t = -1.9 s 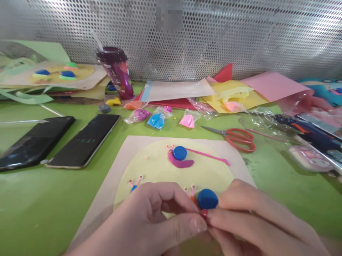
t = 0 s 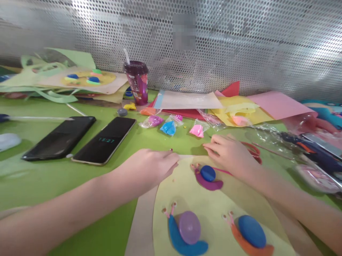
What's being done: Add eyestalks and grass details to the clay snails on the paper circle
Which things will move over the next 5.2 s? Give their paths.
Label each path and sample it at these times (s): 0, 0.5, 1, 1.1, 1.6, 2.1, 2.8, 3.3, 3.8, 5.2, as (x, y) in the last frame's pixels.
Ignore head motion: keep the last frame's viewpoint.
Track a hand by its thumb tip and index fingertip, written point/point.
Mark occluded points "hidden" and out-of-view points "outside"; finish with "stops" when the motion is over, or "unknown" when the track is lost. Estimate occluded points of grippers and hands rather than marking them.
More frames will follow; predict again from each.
right hand: (208, 147)/(206, 150) (212, 146)/(209, 148) (215, 154)/(204, 150) (216, 154)/(204, 149) (218, 151)/(209, 150) (217, 152)/(206, 150) (216, 153)/(206, 152) (217, 153)/(206, 151) (208, 188)/(201, 177) (211, 149)/(207, 153)

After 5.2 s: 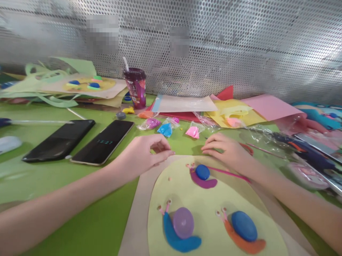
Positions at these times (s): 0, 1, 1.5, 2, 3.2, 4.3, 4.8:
left hand: (173, 152)/(168, 155) (165, 153)/(167, 159) (170, 159)/(170, 165) (170, 160)/(174, 165) (165, 157)/(161, 162) (164, 156)/(162, 161) (161, 153)/(167, 155)
right hand: (206, 149)/(202, 153) (221, 156)/(202, 153) (235, 166)/(202, 154) (226, 165)/(201, 152) (214, 167)/(202, 152) (226, 163)/(201, 150) (226, 163)/(201, 148)

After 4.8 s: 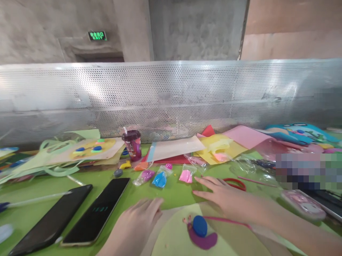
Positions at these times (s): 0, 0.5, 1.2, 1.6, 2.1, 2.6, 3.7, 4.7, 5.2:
left hand: (155, 210)/(162, 210) (151, 201)/(153, 208) (144, 202)/(153, 205) (147, 201)/(154, 204) (151, 200)/(156, 203) (150, 200)/(153, 208) (151, 197)/(154, 201) (187, 194)/(199, 192) (187, 196)/(198, 194)
right hand: (222, 205)/(194, 192) (225, 201)/(195, 188) (225, 201)/(198, 191) (224, 200)/(197, 191) (223, 201)/(194, 188) (219, 195)/(199, 191) (223, 194)/(201, 192) (218, 217)/(199, 188) (218, 218)/(201, 190)

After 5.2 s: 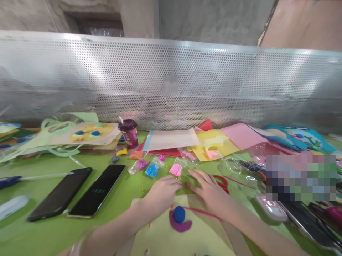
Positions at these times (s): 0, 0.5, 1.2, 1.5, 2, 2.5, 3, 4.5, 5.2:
left hand: (173, 188)/(183, 187) (173, 189)/(183, 187) (174, 188)/(183, 187) (175, 188)/(184, 187) (175, 188)/(184, 187) (175, 188)/(184, 187) (175, 189)/(184, 187) (188, 188)/(189, 188) (188, 191)/(189, 190)
right hand: (197, 207)/(186, 184) (197, 202)/(184, 185) (205, 196)/(190, 187) (198, 200)/(184, 187) (203, 198)/(188, 186) (207, 188)/(190, 184) (202, 199)/(189, 185) (193, 190)/(191, 189) (196, 187)/(189, 186)

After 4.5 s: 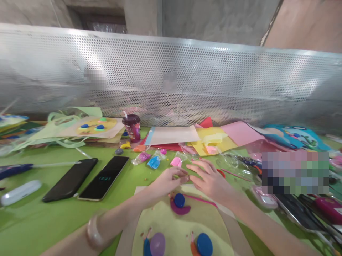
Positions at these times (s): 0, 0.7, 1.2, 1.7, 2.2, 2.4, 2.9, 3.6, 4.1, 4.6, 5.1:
small red paper coil: hidden hidden hidden hidden (188, 180) (187, 181) (186, 179) (186, 176) stops
left hand: (188, 177)/(189, 179) (188, 180)/(188, 180) (188, 179)/(186, 179) (187, 178)/(186, 178) (188, 186)/(187, 188) (188, 187)/(187, 189) (188, 186)/(187, 187) (187, 180)/(185, 181) (187, 179)/(185, 180) (187, 178)/(186, 180) (187, 181)/(188, 180)
right hand: (192, 179)/(190, 178) (195, 177)/(189, 176) (191, 177)/(190, 179) (195, 176)/(192, 179) (194, 183)/(187, 182) (194, 183)/(188, 182) (191, 184)/(186, 183) (191, 181)/(186, 177) (190, 180)/(185, 175) (190, 179)/(184, 175) (189, 182)/(184, 178)

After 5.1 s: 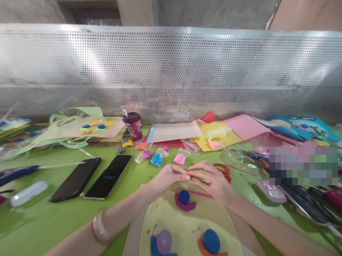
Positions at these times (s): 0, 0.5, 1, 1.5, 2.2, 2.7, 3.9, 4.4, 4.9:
small red paper coil: (189, 171) (189, 171) (172, 174) (148, 240) outside outside outside stops
left hand: (191, 178)/(192, 177) (191, 178)/(190, 178) (172, 175)/(171, 176) (144, 244)/(154, 243) outside outside (151, 255)/outside (151, 252)/outside (151, 251)/outside
right hand: (193, 179)/(188, 175) (193, 178)/(188, 173) (194, 181)/(190, 174) (188, 191)/(183, 188) outside outside outside outside (155, 254)/(143, 255)

